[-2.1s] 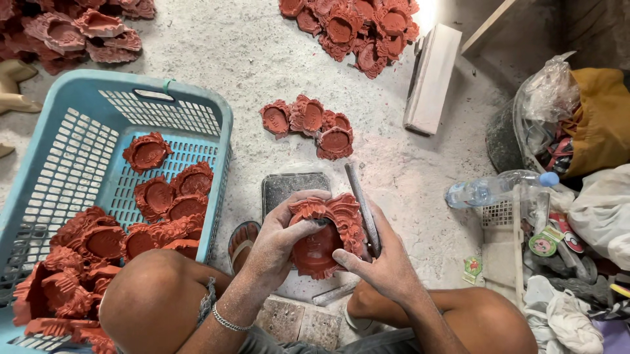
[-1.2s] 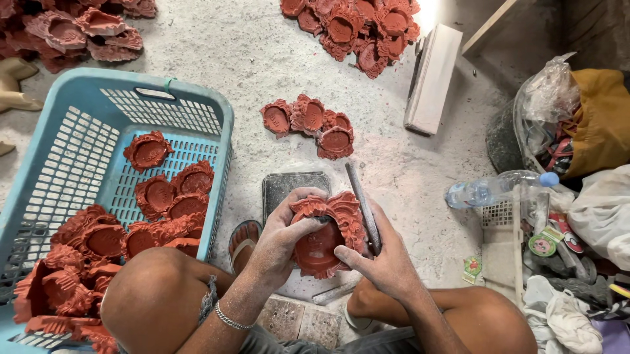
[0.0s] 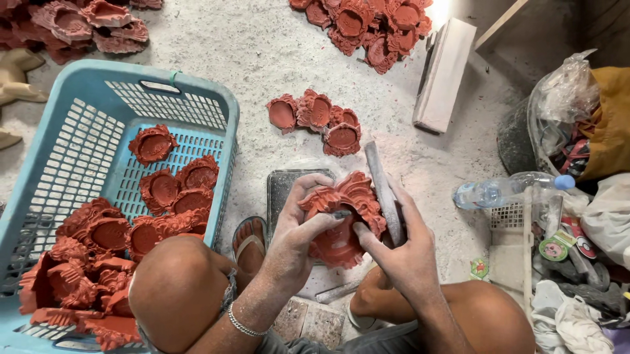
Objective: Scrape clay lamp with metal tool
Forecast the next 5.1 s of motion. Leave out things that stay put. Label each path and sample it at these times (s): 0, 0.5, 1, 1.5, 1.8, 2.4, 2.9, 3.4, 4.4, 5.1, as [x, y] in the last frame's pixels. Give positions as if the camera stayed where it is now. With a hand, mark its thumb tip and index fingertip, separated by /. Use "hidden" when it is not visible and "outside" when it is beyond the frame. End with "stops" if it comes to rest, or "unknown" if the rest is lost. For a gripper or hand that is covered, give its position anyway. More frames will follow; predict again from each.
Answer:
red clay lamp: [341, 218] [383, 219] [382, 205] [360, 203] [348, 211] [338, 220] [345, 228] [320, 203] [337, 218] [344, 224]
flat gray metal scraping tool: [384, 193] [431, 183] [434, 186] [383, 202] [364, 201] [347, 197] [347, 199] [368, 216] [370, 200] [388, 198]
left hand: [339, 221]/[329, 188] [397, 257]/[380, 200] [386, 218]/[391, 182] [344, 224]/[363, 193] [337, 220]/[346, 204] [324, 229]/[337, 211] [332, 235]/[334, 220] [313, 215]/[321, 188] [329, 229]/[341, 204] [333, 221]/[322, 180]
right hand: [359, 228]/[385, 179] [401, 218]/[421, 178] [403, 214]/[455, 176] [394, 233]/[390, 204] [383, 228]/[376, 203] [360, 220]/[354, 196] [357, 219]/[351, 196] [385, 241]/[380, 209] [363, 225]/[379, 197] [389, 224]/[383, 209]

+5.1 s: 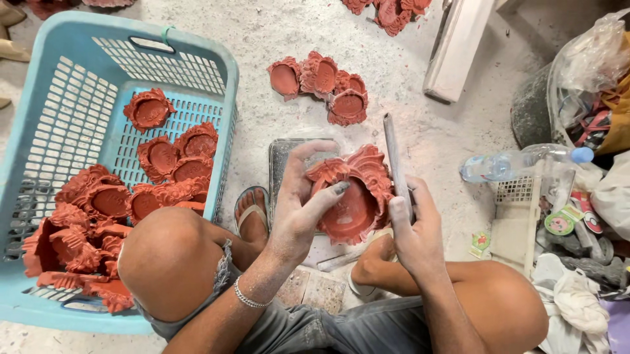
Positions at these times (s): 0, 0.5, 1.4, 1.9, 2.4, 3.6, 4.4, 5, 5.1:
red clay lamp: [350, 195] [367, 199] [416, 233] [369, 183] [373, 186] [350, 175] [352, 174] [341, 179] [333, 177]
flat gray metal scraping tool: [398, 168] [414, 163] [369, 163] [451, 157] [429, 139] [377, 151] [373, 146] [363, 162] [361, 169]
left hand: [340, 191]/[329, 147] [328, 178]/[346, 157] [409, 231]/[411, 192] [383, 191]/[363, 170] [369, 203]/[361, 179] [349, 188]/[343, 173] [348, 191]/[343, 176] [348, 188]/[342, 173] [346, 184]/[341, 169]
right hand: [398, 195]/[392, 180] [403, 196]/[401, 183] [409, 201]/[393, 198] [438, 179]/[428, 173] [407, 179]/[395, 158] [377, 182]/[376, 156] [373, 177]/[367, 149] [366, 186]/[359, 160] [366, 191]/[359, 165]

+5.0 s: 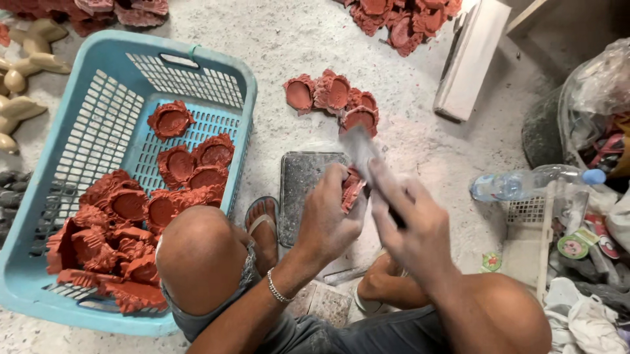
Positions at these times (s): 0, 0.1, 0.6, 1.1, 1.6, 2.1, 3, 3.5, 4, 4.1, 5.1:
red clay lamp: [351, 189] [344, 187] [339, 180] [357, 193] [366, 200] [354, 193] [371, 194] [360, 191] [358, 198] [342, 186] [351, 192]
flat gray metal scraping tool: [373, 173] [371, 179] [372, 183] [374, 179] [383, 180] [381, 182] [426, 175] [400, 168] [391, 167] [392, 182] [390, 170]
left hand: [357, 198]/[352, 184] [356, 194]/[352, 180] [348, 194]/[347, 179] [363, 202]/[355, 187] [364, 209]/[362, 192] [356, 203]/[357, 189] [376, 211]/[365, 193] [373, 199]/[364, 180] [364, 202]/[360, 202] [362, 196]/[359, 198] [361, 198]/[358, 199]
right hand: [376, 196]/[369, 171] [376, 201]/[369, 176] [375, 201]/[364, 180] [379, 196]/[374, 175] [385, 193]/[383, 193] [381, 195]/[385, 203] [429, 188]/[433, 183] [399, 191]/[407, 162] [392, 187]/[397, 164] [396, 188]/[399, 164] [390, 182]/[390, 160]

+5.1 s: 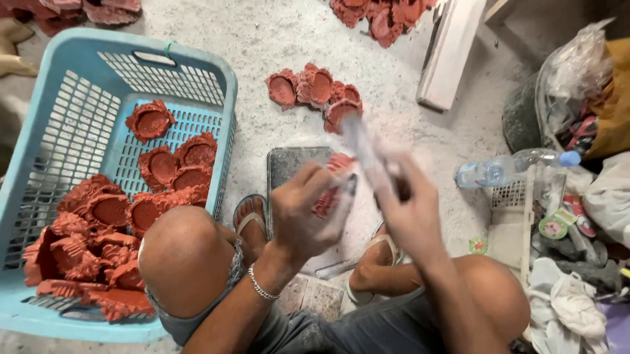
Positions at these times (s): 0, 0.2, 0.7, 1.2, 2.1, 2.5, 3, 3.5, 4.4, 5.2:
red clay lamp: [333, 184] [340, 189] [339, 188] [341, 189] [330, 188] [334, 188] [343, 184] [363, 182] [341, 174] [332, 175]
flat gray metal scraping tool: [371, 160] [372, 148] [371, 150] [374, 144] [399, 154] [392, 158] [389, 169] [425, 159] [394, 173] [354, 174]
left hand: [344, 189]/[341, 190] [344, 192]/[341, 198] [341, 196]/[339, 202] [350, 196]/[343, 201] [346, 196]/[340, 178] [350, 198]/[342, 179] [330, 195]/[324, 174] [356, 200]/[352, 157] [345, 189]/[333, 179] [338, 183]/[333, 175]
right hand: [372, 172]/[371, 150] [365, 162]/[368, 144] [367, 165]/[367, 144] [374, 151]/[375, 131] [381, 166]/[383, 144] [379, 164]/[373, 145] [386, 172]/[371, 157] [404, 178]/[415, 148] [383, 189]/[401, 152] [359, 198]/[345, 171]

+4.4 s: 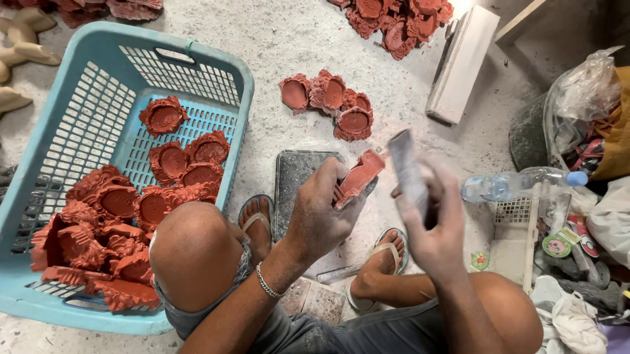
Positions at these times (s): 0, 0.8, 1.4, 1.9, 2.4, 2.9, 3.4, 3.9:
red clay lamp: [358, 178] [348, 179] [340, 170] [351, 176] [353, 186] [348, 180] [339, 167] [345, 173]
flat gray metal scraping tool: [411, 180] [373, 178] [368, 183] [372, 169] [370, 173] [375, 182] [372, 196] [372, 199]
left hand: [361, 193]/[350, 182] [352, 187]/[349, 179] [349, 186]/[350, 180] [354, 187]/[350, 179] [347, 193]/[352, 189] [349, 195]/[352, 187] [346, 184]/[341, 180] [351, 190]/[350, 184]
right hand: [400, 195]/[419, 160] [376, 202]/[364, 175] [371, 191]/[361, 178] [373, 186]/[363, 163] [373, 198]/[367, 172] [377, 204]/[369, 180] [382, 204]/[382, 175] [377, 209]/[367, 174]

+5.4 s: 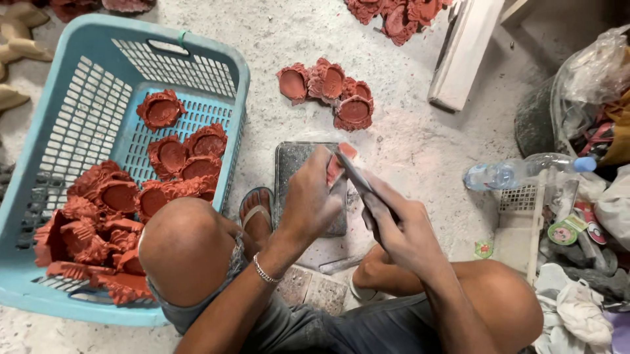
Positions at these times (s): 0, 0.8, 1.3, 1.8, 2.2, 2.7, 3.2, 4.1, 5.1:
red clay lamp: [341, 165] [345, 157] [332, 154] [345, 170] [341, 162] [340, 163] [338, 158] [336, 152] [365, 185]
flat gray metal scraping tool: [366, 189] [363, 196] [365, 181] [370, 164] [365, 182] [363, 180] [360, 183] [421, 174] [434, 177]
left hand: [350, 182]/[352, 167] [351, 171]/[337, 176] [334, 173]/[333, 166] [349, 177]/[348, 176] [346, 172]/[347, 173] [346, 173]/[343, 175] [344, 176]/[340, 173] [339, 163]/[324, 164] [359, 198]/[344, 193]
right hand: [372, 193]/[352, 169] [376, 210]/[375, 177] [367, 186]/[360, 163] [373, 176]/[361, 148] [374, 183]/[366, 161] [371, 183]/[364, 161] [372, 193]/[364, 175] [414, 195]/[406, 180] [442, 165]/[449, 144]

